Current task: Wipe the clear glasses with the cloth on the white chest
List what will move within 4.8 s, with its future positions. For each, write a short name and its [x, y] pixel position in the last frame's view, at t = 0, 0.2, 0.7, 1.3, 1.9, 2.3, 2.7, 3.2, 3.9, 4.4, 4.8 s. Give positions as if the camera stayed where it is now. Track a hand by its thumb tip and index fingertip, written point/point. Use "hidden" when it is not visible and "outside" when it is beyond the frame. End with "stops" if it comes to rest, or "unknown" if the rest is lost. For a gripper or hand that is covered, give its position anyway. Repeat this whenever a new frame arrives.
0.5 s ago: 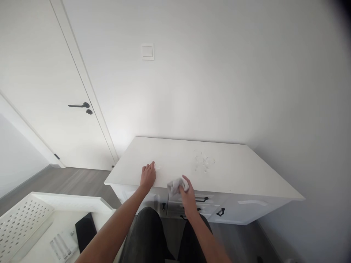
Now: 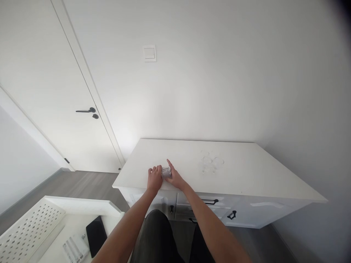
light grey cloth: [167, 172] [166, 172] [169, 172] [169, 172] [176, 164] [164, 167] [168, 175] [167, 165] [166, 176] [186, 200] [182, 198]
small clear stemmed glass: [162, 172] [162, 172] [164, 172] [164, 173] [164, 171] [161, 171] [163, 174] [161, 174] [160, 175] [158, 169] [175, 191]
left hand: [156, 175]/[162, 170] [156, 176]/[162, 171] [157, 175]/[163, 171] [159, 174]/[163, 172] [156, 175]/[162, 172] [160, 175]/[163, 171] [156, 175]/[161, 173] [157, 173]/[161, 173] [155, 173]/[159, 172] [163, 171]/[157, 167] [178, 195]/[183, 190]
right hand: [165, 178]/[168, 159] [166, 172]/[166, 160] [167, 182]/[162, 173] [166, 186]/[160, 176] [173, 168]/[173, 165] [162, 178]/[159, 166] [165, 165]/[166, 173] [162, 178]/[163, 166] [168, 171]/[166, 173] [191, 191]/[191, 194] [185, 200]/[183, 201]

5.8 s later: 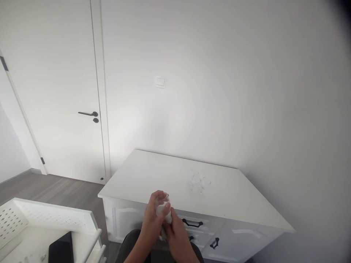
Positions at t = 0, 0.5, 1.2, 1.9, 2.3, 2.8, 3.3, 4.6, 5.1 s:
light grey cloth: [166, 215] [168, 208] [165, 223] [170, 209] [187, 252] [188, 262] [187, 261] [187, 251] [187, 250]
small clear stemmed glass: [163, 207] [162, 200] [156, 199] [163, 205] [163, 188] [184, 173] [186, 172] [186, 176] [186, 176]
left hand: [166, 202]/[164, 195] [163, 197]/[159, 189] [160, 198]/[158, 190] [169, 202]/[163, 192] [172, 189]/[165, 180] [190, 175]/[187, 167] [192, 174]/[188, 166] [169, 186]/[168, 180] [169, 186]/[168, 180]
right hand: [163, 221]/[161, 215] [167, 210]/[163, 206] [170, 206]/[169, 211] [176, 205]/[172, 209] [188, 244]/[184, 245] [190, 258]/[187, 252] [190, 257]/[188, 252] [189, 245]/[187, 243] [189, 245]/[187, 243]

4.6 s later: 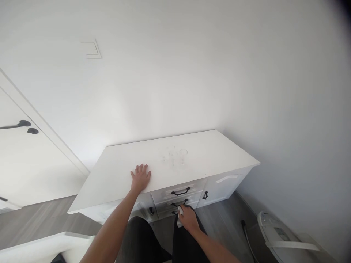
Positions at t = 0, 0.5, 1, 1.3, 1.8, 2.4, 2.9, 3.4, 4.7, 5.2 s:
small clear stemmed glass: [164, 156] [164, 156] [164, 156] [164, 156] [164, 156] [164, 156] [164, 156] [164, 154] [108, 164] [98, 168]
clear stemmed glass: [172, 159] [172, 159] [172, 159] [172, 159] [172, 159] [172, 159] [172, 159] [173, 156] [120, 166] [121, 166]
clear stemmed glass: [173, 152] [173, 152] [173, 152] [173, 152] [173, 152] [173, 152] [173, 152] [172, 150] [114, 160] [110, 162]

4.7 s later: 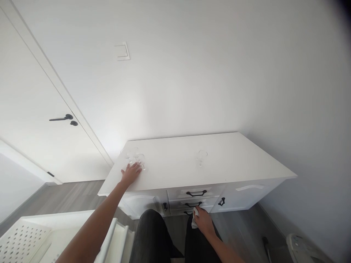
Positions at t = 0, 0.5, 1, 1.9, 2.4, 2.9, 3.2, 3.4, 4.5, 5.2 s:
light grey cloth: [195, 218] [195, 217] [195, 215] [196, 219] [195, 218] [196, 218] [196, 218] [196, 218] [197, 217] [192, 200]
small clear stemmed glass: [129, 157] [122, 160] [124, 164] stops
large clear wine glass: [202, 157] [202, 157] [202, 157] [193, 158] [159, 158] [157, 156] [157, 157] [157, 157] [166, 161] [168, 172]
left hand: [140, 168]/[142, 164] [140, 168]/[139, 164] [164, 173]/[167, 171] [189, 167]/[191, 164] [159, 168]/[160, 162] [156, 168]/[153, 161] [157, 169]/[157, 164] [153, 168]/[152, 169] [166, 161]/[164, 157] [175, 175]/[170, 170]
right hand: [195, 211]/[195, 207] [196, 211]/[195, 208] [196, 211]/[195, 209] [196, 212]/[196, 209] [196, 212]/[195, 209] [196, 212]/[195, 208] [195, 212]/[196, 208] [195, 212]/[195, 208] [199, 209]/[198, 206] [197, 195]/[196, 193]

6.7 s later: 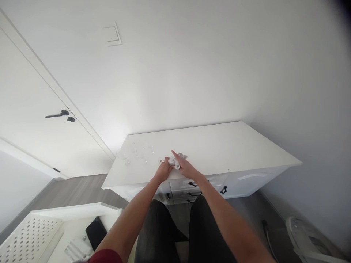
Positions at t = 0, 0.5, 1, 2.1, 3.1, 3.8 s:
right hand: [178, 167]/[174, 152] [178, 158]/[179, 149] [178, 165]/[173, 152] [172, 155]/[174, 160] [175, 153]/[175, 157] [174, 157]/[174, 157]

